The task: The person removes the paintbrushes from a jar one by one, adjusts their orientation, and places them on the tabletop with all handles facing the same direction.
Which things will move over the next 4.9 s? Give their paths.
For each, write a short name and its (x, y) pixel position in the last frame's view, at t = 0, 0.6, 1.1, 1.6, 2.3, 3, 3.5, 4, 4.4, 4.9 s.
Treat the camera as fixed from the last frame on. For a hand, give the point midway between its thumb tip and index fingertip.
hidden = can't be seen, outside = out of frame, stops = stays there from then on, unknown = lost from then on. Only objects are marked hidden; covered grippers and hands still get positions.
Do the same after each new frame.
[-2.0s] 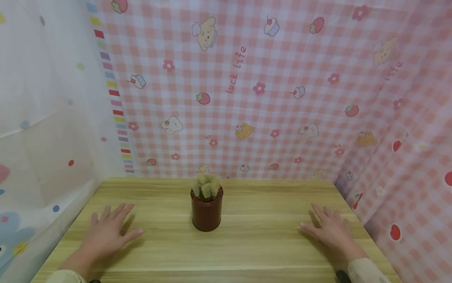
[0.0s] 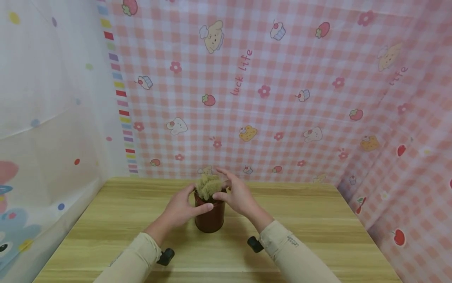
yellow-handled paintbrush: hidden (216, 193) (217, 192) (219, 186) (229, 175) (244, 185) (242, 204) (237, 213) (234, 220) (232, 224)
right hand: (214, 179) (214, 176) (214, 172) (219, 164) (240, 154) (251, 166) (246, 179) (241, 187) (237, 194) (234, 199)

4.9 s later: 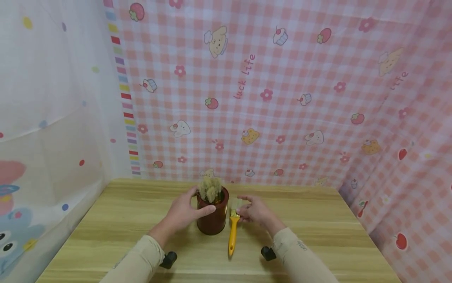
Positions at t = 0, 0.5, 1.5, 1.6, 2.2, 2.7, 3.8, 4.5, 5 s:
right hand: (236, 201) (233, 203) (230, 205) (230, 206) (231, 206) (232, 205) (223, 187) (209, 187) (212, 185)

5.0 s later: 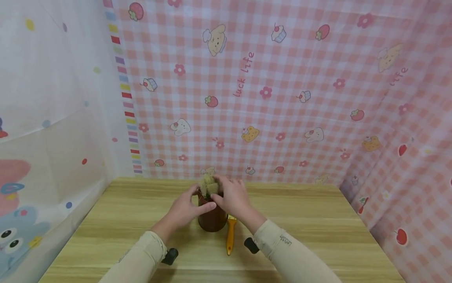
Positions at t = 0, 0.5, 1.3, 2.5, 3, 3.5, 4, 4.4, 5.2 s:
yellow-handled paintbrush: (213, 197) (221, 180) (251, 171) (250, 208) (246, 216) (243, 224) (240, 228) stops
right hand: (212, 183) (226, 158) (259, 149) (252, 182) (247, 190) (243, 197) (240, 201) stops

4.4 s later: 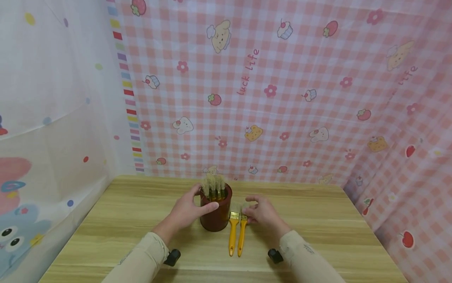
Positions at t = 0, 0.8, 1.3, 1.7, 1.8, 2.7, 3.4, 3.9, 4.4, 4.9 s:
yellow-handled paintbrush: hidden hidden hidden hidden hidden hidden hidden hidden (222, 194) (228, 175)
right hand: (242, 202) (241, 204) (241, 205) (241, 204) (241, 203) (252, 186) (224, 173) (213, 178) (216, 180) (229, 152)

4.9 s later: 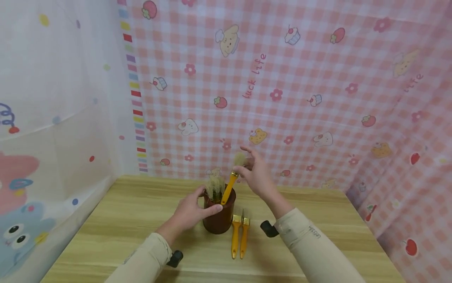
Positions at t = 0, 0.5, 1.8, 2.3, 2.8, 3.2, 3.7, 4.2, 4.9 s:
yellow-handled paintbrush: (233, 178) (253, 173) (259, 222) (254, 232) stops
right hand: (234, 155) (259, 148) (260, 198) (255, 207) (253, 209) stops

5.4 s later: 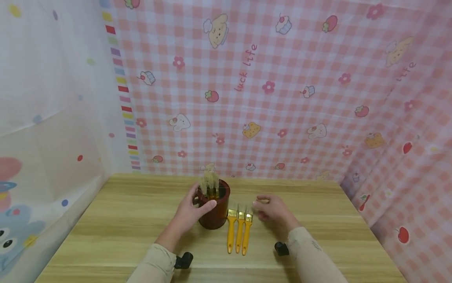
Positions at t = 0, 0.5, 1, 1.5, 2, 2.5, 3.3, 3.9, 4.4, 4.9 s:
wide yellow-handled paintbrush: hidden hidden hidden hidden hidden (214, 190) (223, 178) (237, 174) (247, 179) (255, 184)
right hand: (252, 198) (252, 188) (232, 180) (220, 177) (214, 177) (213, 176) (225, 162) (248, 157) (261, 165) (268, 171)

